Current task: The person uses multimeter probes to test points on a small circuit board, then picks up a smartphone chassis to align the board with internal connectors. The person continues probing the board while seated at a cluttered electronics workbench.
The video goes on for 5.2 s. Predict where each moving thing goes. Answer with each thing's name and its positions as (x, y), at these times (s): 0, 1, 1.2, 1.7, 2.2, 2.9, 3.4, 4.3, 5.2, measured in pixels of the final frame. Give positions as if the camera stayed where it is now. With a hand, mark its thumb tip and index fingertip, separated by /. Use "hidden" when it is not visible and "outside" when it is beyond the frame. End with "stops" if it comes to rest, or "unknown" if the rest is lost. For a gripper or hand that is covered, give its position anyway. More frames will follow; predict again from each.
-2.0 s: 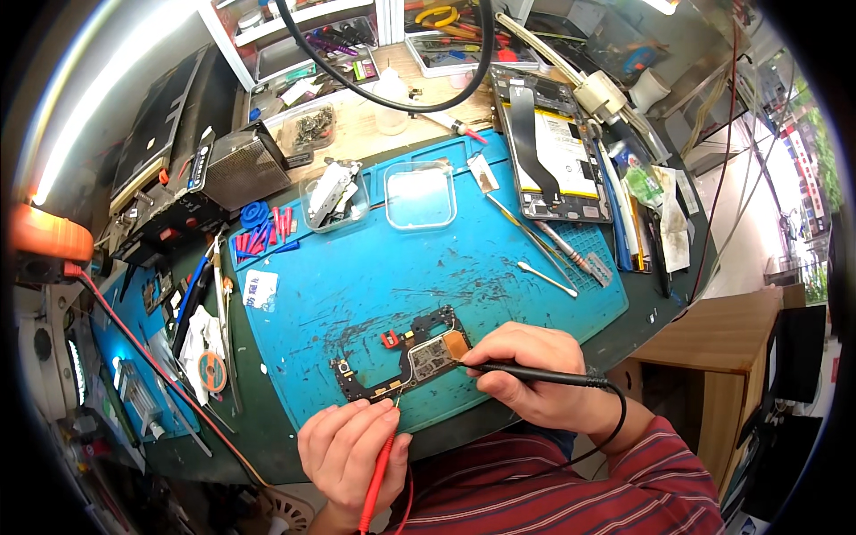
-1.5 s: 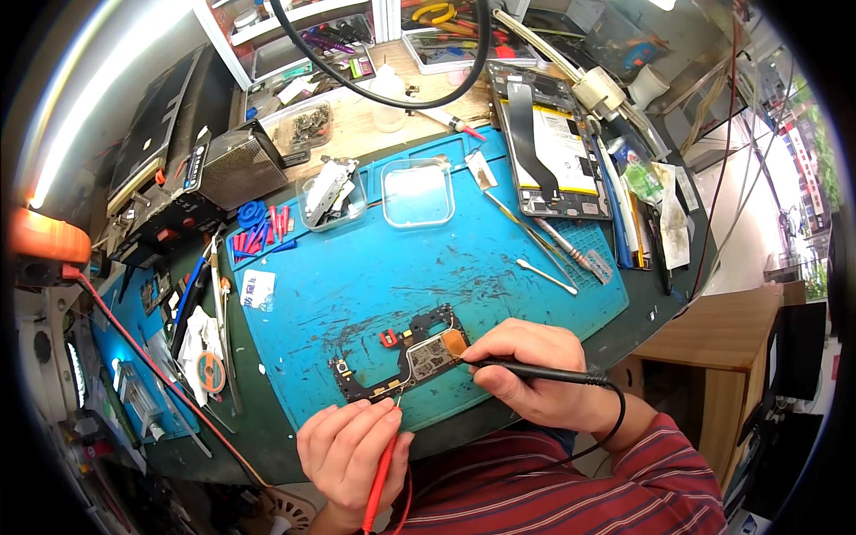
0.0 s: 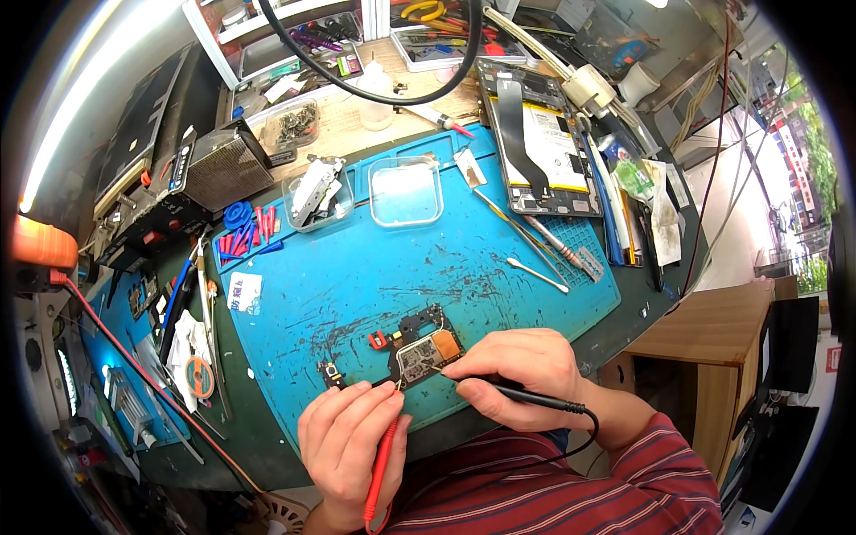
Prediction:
red multimeter probe: (381, 463) hidden hidden (408, 450) stops
black multimeter probe: (522, 395) hidden hidden (429, 437) hidden hidden hidden hidden hidden
small circuit board: (412, 357) (412, 357) (412, 357) (412, 357) (414, 345) (389, 323) (394, 334) (378, 331) (352, 290)
left hand: (401, 418)/(396, 401) (425, 474)/(439, 467) (419, 462)/(434, 450) unknown
right hand: (464, 386)/(457, 372) (526, 438)/(530, 432) (526, 425)/(532, 420) (525, 409)/(531, 397) (622, 371)/(621, 362) (557, 356)/(555, 339) (498, 321)/(492, 283) (444, 228)/(427, 210) (498, 176)/(519, 157)

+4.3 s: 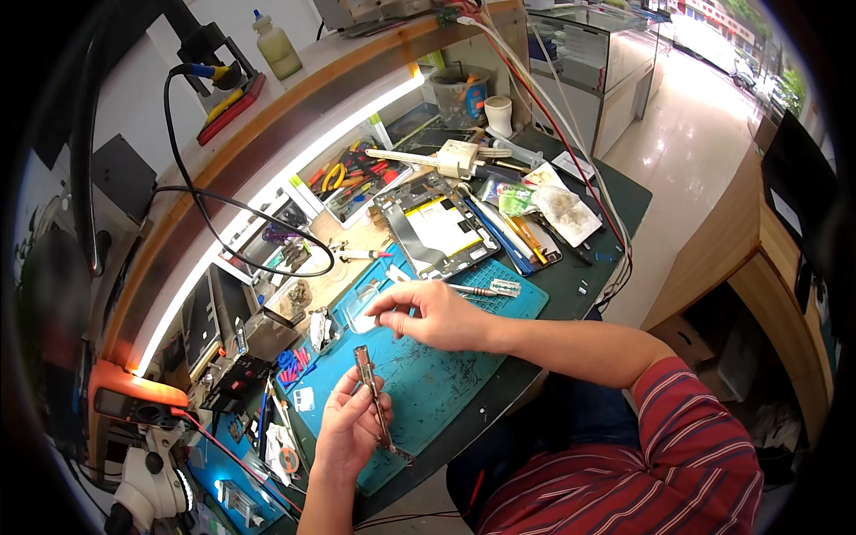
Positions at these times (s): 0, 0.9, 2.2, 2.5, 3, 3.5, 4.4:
small circuit board: (372, 391) (350, 374) (330, 391) (333, 387) (343, 383) (309, 417) (350, 382)
open gray device chassis with battery: (436, 227) (438, 219) (444, 408) stops
left hand: (366, 388)/(370, 364) (350, 376)/(341, 350) (332, 394)/(325, 372) (342, 396)/(329, 370) (352, 397)/(336, 374) (300, 433)/(305, 402) (367, 393)/(340, 364)
right hand: (384, 321)/(373, 315) (430, 265)/(434, 244) (388, 392)/(381, 381) (378, 368)/(372, 360) (377, 375)/(373, 366) (375, 379)/(378, 372) (379, 372)/(373, 364)

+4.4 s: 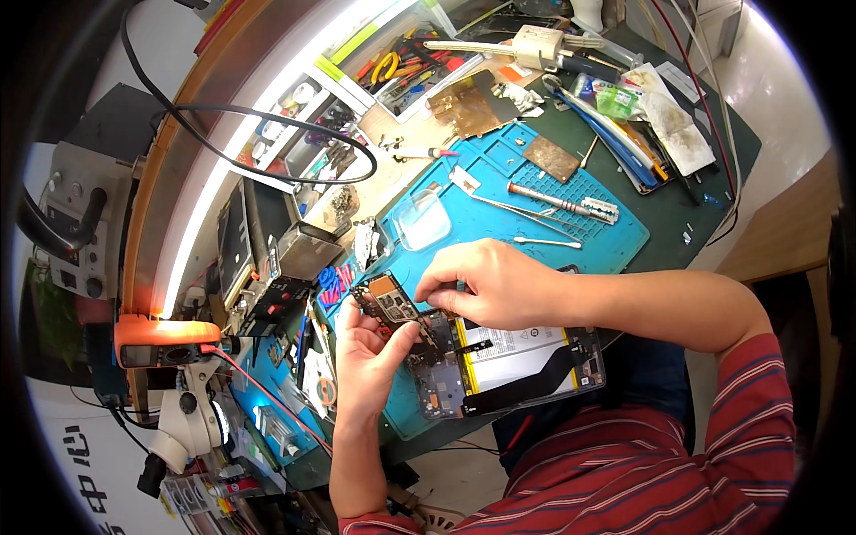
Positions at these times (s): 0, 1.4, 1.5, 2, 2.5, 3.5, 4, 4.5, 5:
small circuit board: (397, 312) (395, 283) (395, 283) (389, 286) (376, 298) (391, 532) (377, 511) (426, 471) (430, 437)
open gray device chassis with battery: (506, 352) (506, 352) (506, 352) (503, 356) (503, 351) (444, 425) (460, 407) (422, 336) (424, 358)
left hand: (416, 326)/(387, 288) (415, 307)/(386, 259) (415, 307)/(385, 259) (411, 306)/(378, 262) (403, 321)/(358, 268) (389, 528)/outside (387, 501)/(350, 494) (420, 459)/(414, 459) (432, 453)/(429, 433)
right hand: (433, 303)/(426, 291) (435, 289)/(433, 279) (433, 292)/(433, 280) (498, 317)/(503, 281) (510, 324)/(526, 290) (504, 429)/(519, 402) (505, 401)/(515, 374) (499, 323)/(496, 304) (523, 320)/(498, 317)

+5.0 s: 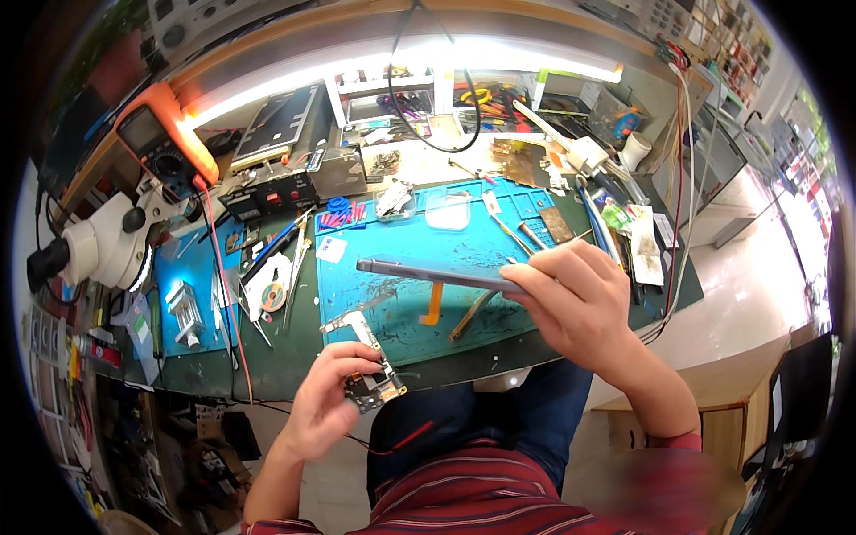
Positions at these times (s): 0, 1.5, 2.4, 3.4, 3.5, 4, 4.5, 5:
small circuit board: (370, 377) (434, 468) (434, 449) (383, 409) (374, 411) (402, 355) (401, 361) (405, 367)
open gray device chassis with battery: (452, 277) (469, 334) (468, 317) (461, 283) (461, 283) (461, 282) (456, 284) (452, 283)
left hand: (361, 396)/(374, 371) (438, 450)/(460, 399) (433, 431)/(444, 382) (382, 419)/(376, 391) (375, 417)/(369, 388) (403, 374)/(395, 338) (403, 395)/(401, 346) (408, 404)/(404, 345)
right hand: (520, 292)/(518, 273) (527, 352)/(501, 337) (504, 366)/(469, 282) (495, 328)/(472, 259) (497, 326)/(474, 257) (497, 325)/(476, 253) (491, 329)/(472, 255) (487, 327)/(469, 257)

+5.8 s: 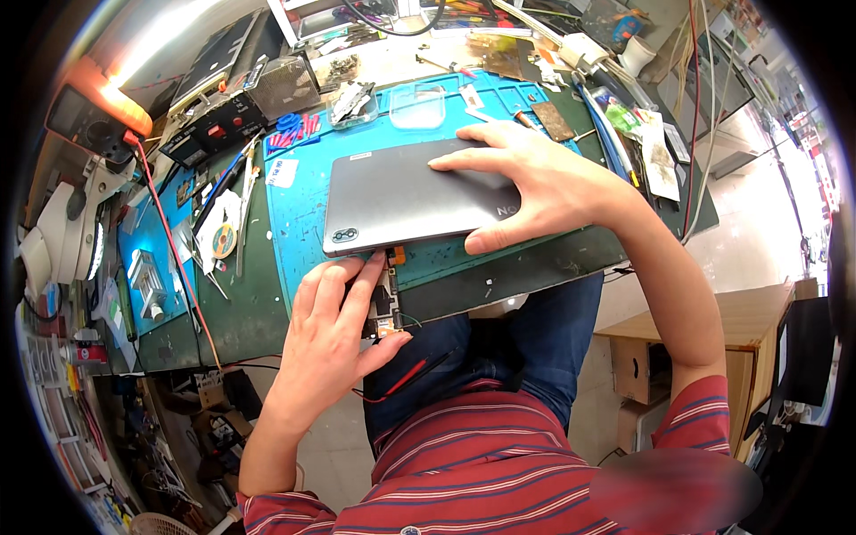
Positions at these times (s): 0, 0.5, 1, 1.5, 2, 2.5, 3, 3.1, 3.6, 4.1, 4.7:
small circuit board: (383, 302) (382, 302) (382, 316) (382, 315) (382, 320) (385, 323) (384, 324) (384, 323) (375, 312) (275, 238) (334, 163)
open gray device chassis with battery: (429, 193) (431, 195) (431, 198) (432, 196) (431, 196) (430, 196) (432, 195) (434, 193) (440, 186) (439, 161) (447, 238)
left hand: (395, 338)/(378, 256) (392, 336)/(378, 259) (391, 348)/(379, 280) (393, 349)/(379, 280) (396, 355)/(380, 284) (404, 356)/(383, 280) (388, 349)/(383, 281) (381, 344)/(384, 280) (349, 310)/(378, 267) (277, 264)/(320, 230) (325, 176)/(340, 166)
right hand: (479, 247)/(448, 159) (478, 248)/(446, 162) (473, 253)/(447, 166) (469, 253)/(445, 167) (468, 251)/(445, 165) (467, 251)/(444, 165) (465, 250)/(449, 176) (466, 251)/(456, 190) (467, 228)/(457, 200) (479, 181)/(466, 154) (450, 183)/(447, 180)

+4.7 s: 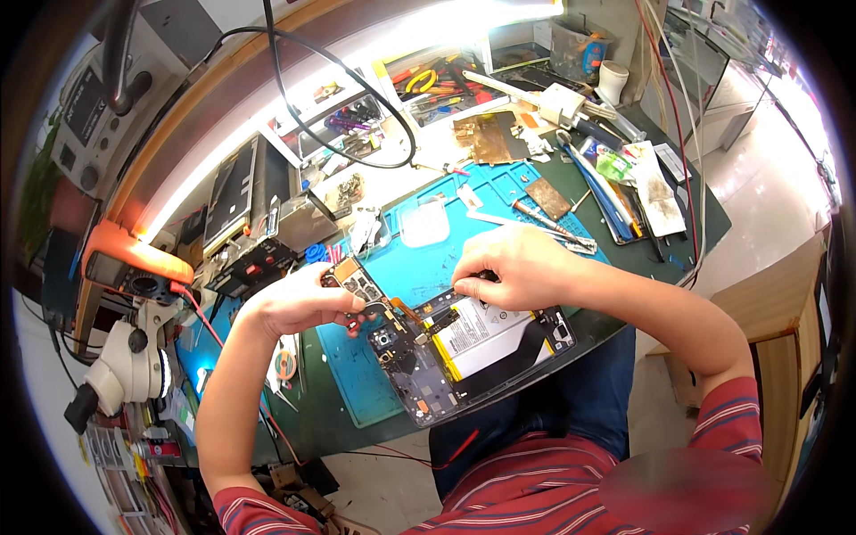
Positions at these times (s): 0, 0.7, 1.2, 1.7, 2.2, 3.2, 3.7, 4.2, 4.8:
small circuit board: (364, 292) (370, 287) (373, 285) (372, 280) stops
left hand: (359, 307)/(369, 291) (371, 304)/(377, 305) (374, 304)/(377, 298) (375, 297)/(380, 276) (371, 295)/(368, 258) (343, 277)/(346, 266) (345, 281)/(341, 225) (345, 284)/(340, 219) (264, 338)/(238, 298)
right hand: (466, 292)/(464, 286) (400, 303)/(400, 286) (397, 304)/(391, 279) (397, 299)/(390, 273) (401, 297)/(395, 277) (406, 295)/(404, 275) (408, 293)/(407, 277) (403, 291)/(404, 279) (419, 264)/(418, 259)

